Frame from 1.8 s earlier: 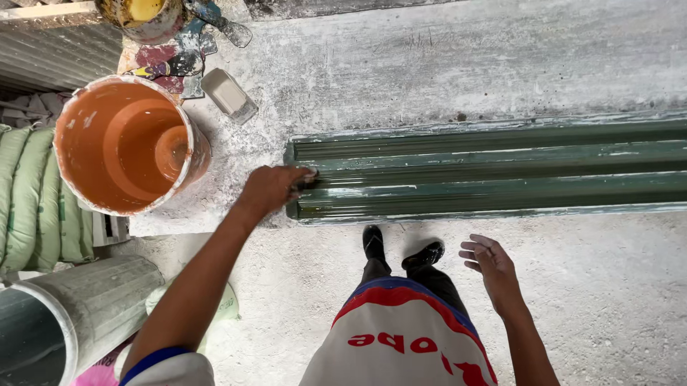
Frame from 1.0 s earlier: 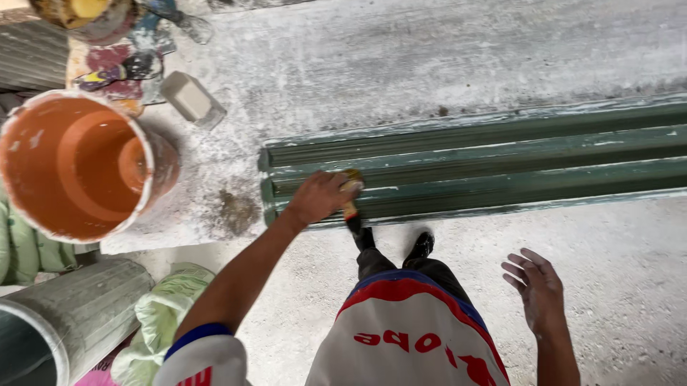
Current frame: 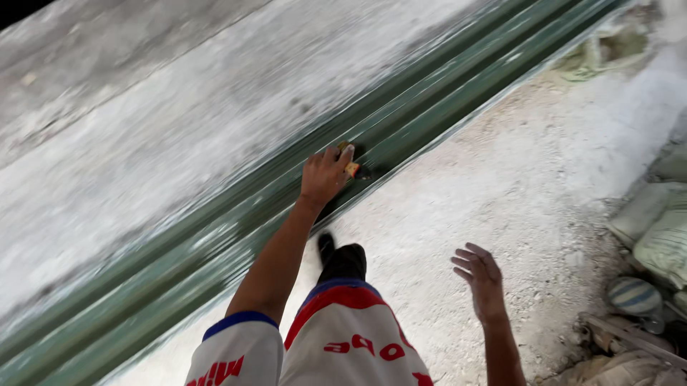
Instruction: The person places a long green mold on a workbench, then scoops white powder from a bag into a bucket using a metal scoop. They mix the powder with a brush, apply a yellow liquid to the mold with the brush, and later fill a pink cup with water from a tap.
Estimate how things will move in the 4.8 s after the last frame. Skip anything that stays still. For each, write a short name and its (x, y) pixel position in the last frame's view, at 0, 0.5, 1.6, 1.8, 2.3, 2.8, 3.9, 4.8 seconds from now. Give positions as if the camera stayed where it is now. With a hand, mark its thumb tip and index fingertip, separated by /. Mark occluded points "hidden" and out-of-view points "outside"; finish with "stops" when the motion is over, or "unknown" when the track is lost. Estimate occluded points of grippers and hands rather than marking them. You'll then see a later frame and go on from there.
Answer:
paintbrush with yellow bristles: (351, 166) (478, 101) outside outside outside (501, 8) (295, 102) (51, 283)
left hand: (345, 168)/(350, 148) (469, 85)/(480, 68) outside outside outside (515, 6)/(500, 4) (302, 118)/(287, 111) (56, 288)/(45, 274)
right hand: (471, 258)/(464, 246) (497, 208)/(490, 199) (612, 112)/(599, 109) (603, 109)/(590, 107) (613, 105)/(600, 104) (581, 116)/(571, 113) (427, 221)/(421, 210) (230, 289)/(229, 276)

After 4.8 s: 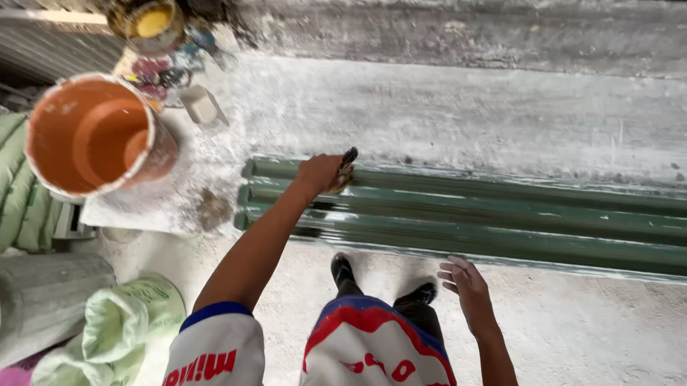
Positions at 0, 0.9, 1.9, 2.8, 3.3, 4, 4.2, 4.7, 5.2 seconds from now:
paintbrush with yellow bristles: (343, 172) (238, 172) (263, 199) (461, 195) (532, 193) (672, 209) outside outside outside
left hand: (346, 176)/(343, 163) (228, 178)/(230, 173) (265, 197)/(275, 188) (453, 200)/(468, 181) (521, 199)/(546, 179) (660, 207)/outside outside outside outside
right hand: (457, 264)/(449, 254) (391, 272)/(390, 263) (392, 275)/(392, 267) (493, 294)/(487, 287) (629, 310)/(615, 299) outside outside outside outside

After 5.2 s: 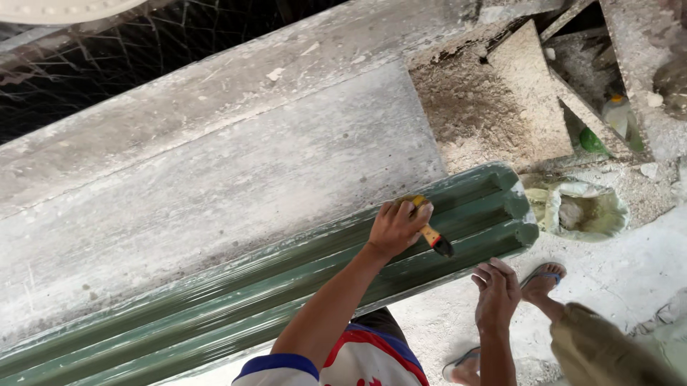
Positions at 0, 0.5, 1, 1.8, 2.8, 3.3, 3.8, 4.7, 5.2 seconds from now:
paintbrush with yellow bristles: (428, 228) (495, 204) (489, 164) (502, 156) (338, 203) (200, 220) (96, 242) outside outside
left hand: (419, 227)/(431, 207) (483, 208)/(498, 184) (498, 176)/(506, 157) (510, 164)/(517, 147) (341, 214)/(329, 205) (206, 237)/(194, 228) (101, 259)/(103, 242) outside outside
right hand: (495, 270)/(493, 260) (502, 287)/(499, 277) (503, 306)/(499, 295) (502, 313)/(497, 302) (366, 329)/(365, 316) outside outside outside outside

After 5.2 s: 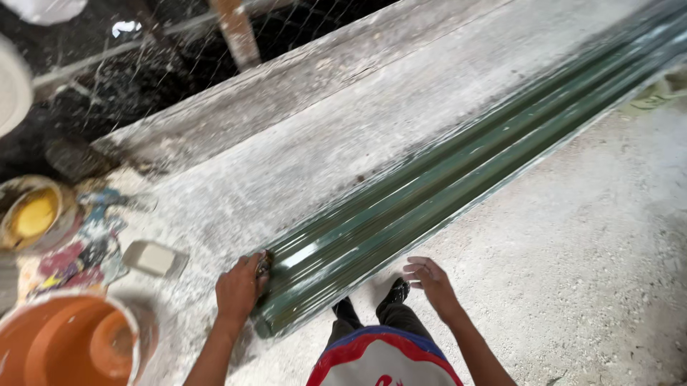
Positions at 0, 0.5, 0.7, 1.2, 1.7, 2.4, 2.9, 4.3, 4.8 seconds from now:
paintbrush with yellow bristles: (263, 266) (232, 286) (231, 281) (247, 313) (208, 363) (208, 372) (206, 353) (3, 241) outside
small black rectangular plastic tub: (155, 259) (155, 259) (155, 259) (155, 259) (155, 259) (155, 259) (155, 259) (219, 271) (258, 256)
left hand: (266, 276)/(261, 253) (243, 284)/(235, 268) (241, 291)/(235, 273) (260, 313)/(261, 296) (240, 360)/(240, 331) (239, 361)/(240, 334) (225, 335)/(224, 317) (44, 229)/(54, 232) outside
right hand: (418, 266)/(408, 261) (405, 273)/(396, 268) (402, 274)/(393, 269) (397, 280)/(389, 274) (378, 294)/(370, 288) (366, 301)/(359, 294) (366, 300)/(359, 294) (189, 315)/(187, 292) (223, 286)/(240, 277)

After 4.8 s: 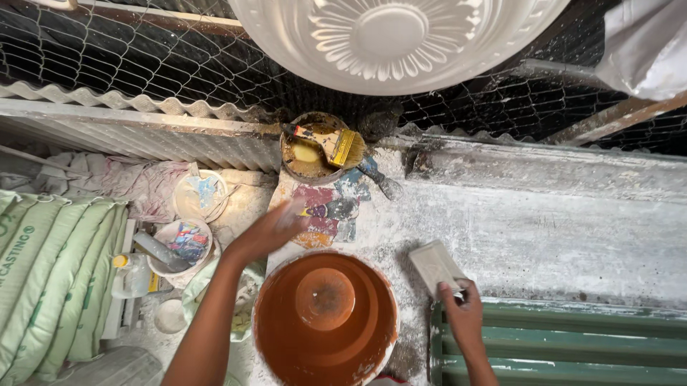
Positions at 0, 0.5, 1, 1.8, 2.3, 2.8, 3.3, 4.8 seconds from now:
orange plastic bucket: (325, 317) (363, 237) (374, 194) (316, 202) stops
small black rectangular plastic tub: (438, 270) (443, 284) (390, 299) (275, 326) (223, 328) (166, 320) (135, 308) (154, 312)
left hand: (305, 223)/(298, 199) (301, 236)/(298, 217) (337, 223)/(321, 218) (263, 315)/(253, 316) (225, 306)/(239, 293) (161, 299)/(156, 301) (163, 304)/(121, 297) (141, 303)/(179, 298)
right hand: (441, 285)/(449, 285) (449, 291)/(450, 291) (402, 310)/(410, 284) (294, 298)/(300, 277) (248, 287)/(241, 301) (196, 281)/(186, 305) (192, 277)/(177, 306) (186, 309)/(169, 287)

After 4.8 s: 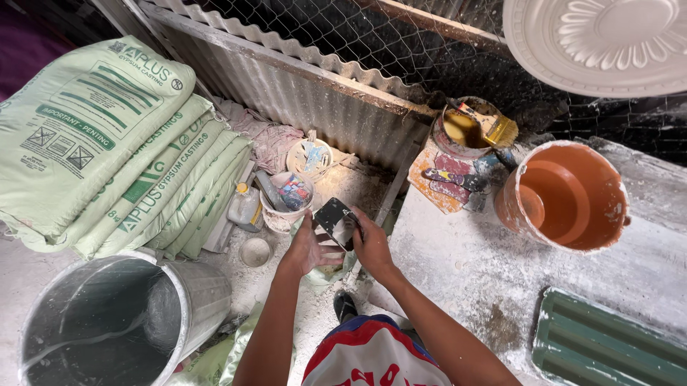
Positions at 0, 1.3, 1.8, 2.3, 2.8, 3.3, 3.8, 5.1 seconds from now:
orange plastic bucket: (565, 196) (565, 196) (565, 196) (565, 196) (565, 196) (565, 196) (565, 196) (590, 222)
small black rectangular plastic tub: (337, 222) (280, 225) (320, 253) (320, 247) (314, 242) (312, 206) (411, 195) (452, 200)
left hand: (308, 213)/(325, 222) (284, 223)/(277, 216) (313, 243)/(298, 230) (320, 244)/(307, 228) (312, 235)/(300, 224) (309, 213)/(298, 210) (388, 182)/(404, 193) (466, 244)/(463, 234)
right hand: (356, 230)/(350, 206) (412, 249)/(425, 236) (408, 250)/(420, 237) (406, 251)/(421, 238) (406, 252)/(420, 239) (405, 251)/(419, 238) (412, 251)/(427, 240) (558, 265)/(559, 259)

